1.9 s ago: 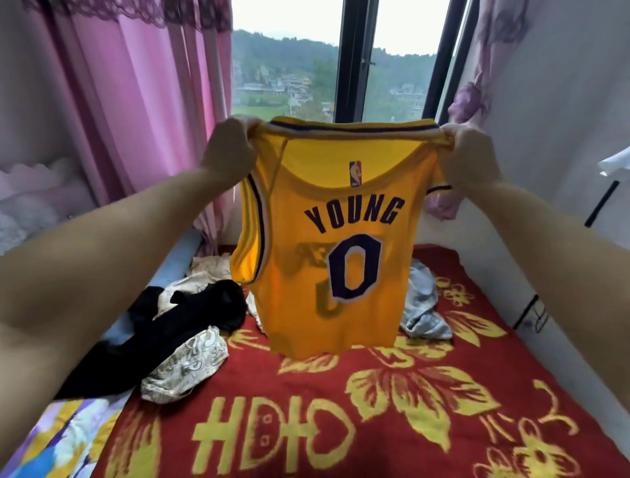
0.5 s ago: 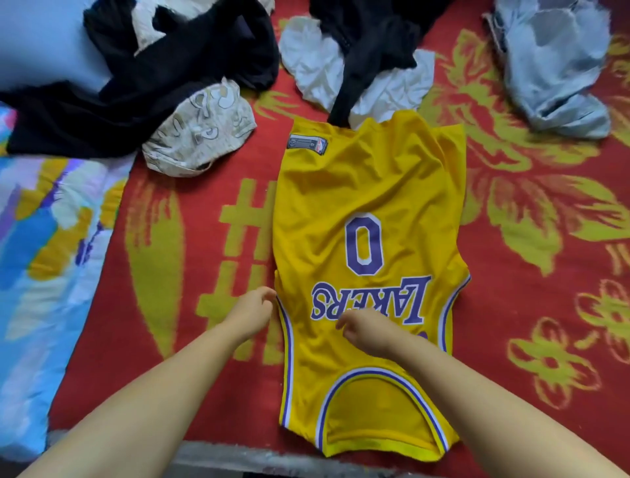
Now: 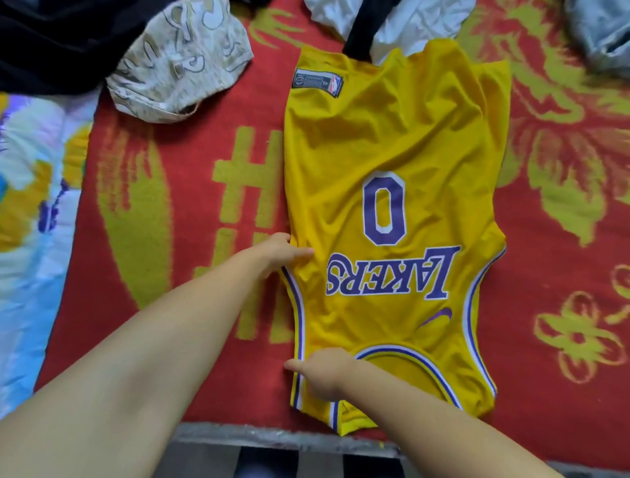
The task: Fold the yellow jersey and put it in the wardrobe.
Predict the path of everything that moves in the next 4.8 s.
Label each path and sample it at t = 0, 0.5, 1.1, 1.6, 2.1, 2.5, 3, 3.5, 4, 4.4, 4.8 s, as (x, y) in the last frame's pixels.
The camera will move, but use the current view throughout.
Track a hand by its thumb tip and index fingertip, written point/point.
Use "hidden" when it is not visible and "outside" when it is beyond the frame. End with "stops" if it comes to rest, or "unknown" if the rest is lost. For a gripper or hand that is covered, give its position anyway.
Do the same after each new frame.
yellow Lakers jersey: (392, 232) (421, 239) (445, 244) (440, 237) (430, 215) (442, 220) (443, 243) (449, 239) (455, 275) (453, 239) (447, 237)
left hand: (313, 249)/(298, 247) (384, 232)/(377, 231) (456, 352)/(443, 344) (465, 404)/(455, 387) (361, 110)/(359, 108) (473, 110)/(462, 90) (403, 225)/(389, 216) (389, 424)/(432, 389) (420, 440)/(420, 444) (421, 275)/(415, 247) (403, 349)/(409, 327)
right hand: (312, 370)/(286, 355) (426, 378)/(401, 379) (518, 339)/(490, 332) (477, 237)/(478, 213) (441, 210)/(432, 183) (497, 213)/(496, 212) (508, 254)/(525, 233) (494, 423)/(456, 382) (499, 451)/(474, 450) (501, 285)/(499, 259) (481, 378)/(453, 326)

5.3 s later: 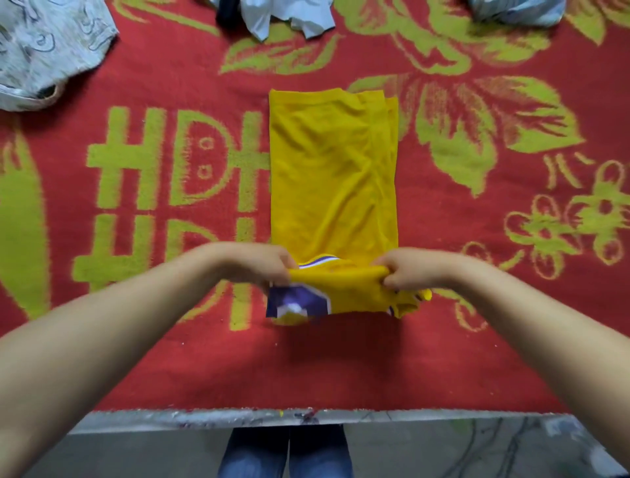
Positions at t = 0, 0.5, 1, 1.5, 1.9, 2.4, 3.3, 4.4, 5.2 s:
yellow Lakers jersey: (335, 212) (333, 178) (334, 178) (334, 179) (335, 183) (324, 156) (331, 160) (329, 154) (273, 90)
left hand: (283, 286)/(289, 292) (316, 198)/(304, 171) (322, 216)/(314, 181) (274, 266)/(310, 226) (280, 199)/(302, 197) (310, 132)/(295, 98) (263, 109)/(265, 115) (312, 207)/(316, 161) (185, 96)/(237, 21)
right hand: (391, 282)/(381, 289) (340, 199)/(339, 172) (346, 205)/(346, 175) (381, 250)/(346, 220) (387, 188)/(367, 175) (335, 134)/(339, 99) (381, 99)/(383, 107) (352, 216)/(332, 169) (345, 95)/(295, 38)

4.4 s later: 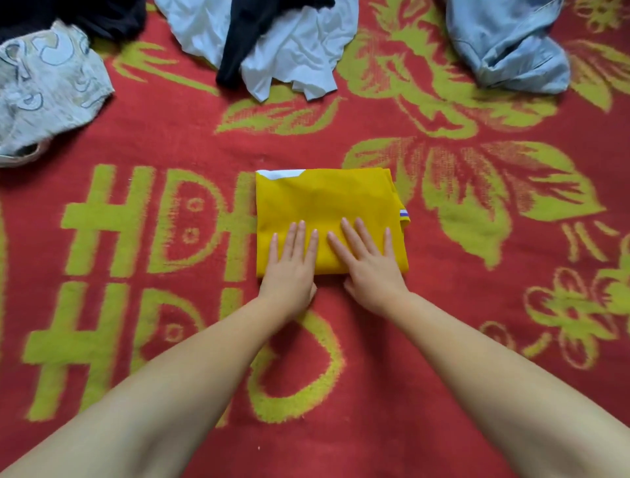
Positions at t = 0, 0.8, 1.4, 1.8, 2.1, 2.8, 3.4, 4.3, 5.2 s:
yellow Lakers jersey: (328, 219) (252, 185) hidden hidden hidden hidden hidden outside outside
left hand: (308, 275)/(313, 228) (148, 192)/(217, 110) unknown
right hand: (352, 286)/(331, 235) (346, 192)/(287, 126) unknown

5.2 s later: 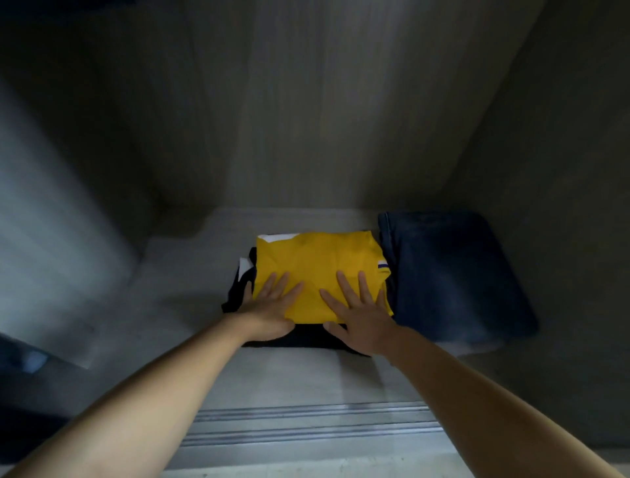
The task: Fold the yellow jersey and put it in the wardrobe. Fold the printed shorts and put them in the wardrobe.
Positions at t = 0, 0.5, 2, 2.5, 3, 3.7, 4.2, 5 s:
yellow Lakers jersey: (317, 274) (369, 221) hidden hidden hidden hidden hidden hidden
left hand: (290, 320)/(301, 279) (390, 174)/(376, 197) unknown
right hand: (322, 325)/(323, 286) (416, 208)/(418, 231) unknown

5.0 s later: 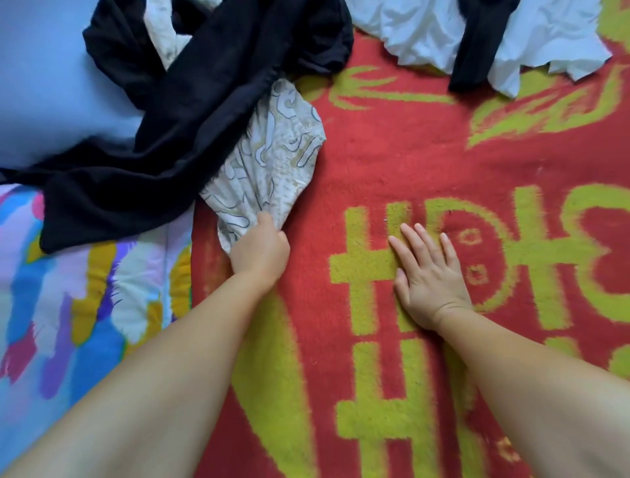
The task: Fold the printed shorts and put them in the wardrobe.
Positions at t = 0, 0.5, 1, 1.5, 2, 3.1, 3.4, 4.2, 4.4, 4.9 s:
beige letter-print garment: (268, 163) (313, 264) hidden hidden hidden hidden hidden hidden hidden hidden
left hand: (269, 228)/(263, 219) (393, 366)/(378, 353) unknown
right hand: (396, 270)/(394, 239) (407, 344)/(416, 265) unknown

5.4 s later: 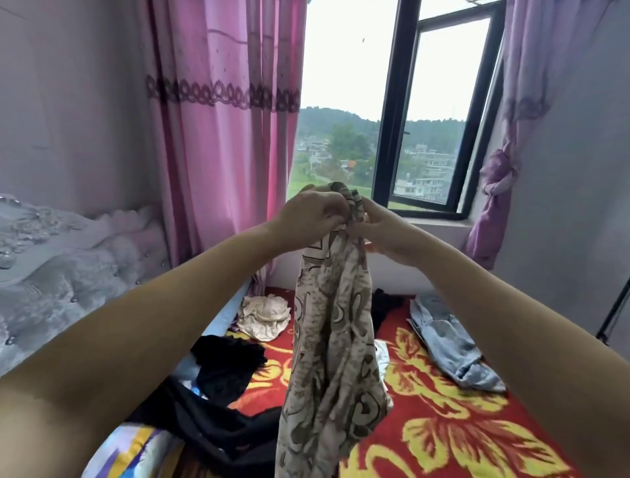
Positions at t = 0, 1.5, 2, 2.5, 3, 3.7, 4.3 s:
beige letter-print garment: (332, 340) (321, 364) (321, 364) (402, 355) (457, 289) outside outside
left hand: (340, 215)/(344, 213) (311, 252)/(332, 248) (296, 240)/(314, 241) (330, 253)/(342, 252) (383, 228)/(383, 222) outside outside
right hand: (342, 228)/(334, 202) (360, 360)/(357, 371) (370, 350)/(374, 360) (465, 321)/(474, 311) (574, 306)/(567, 312) outside outside

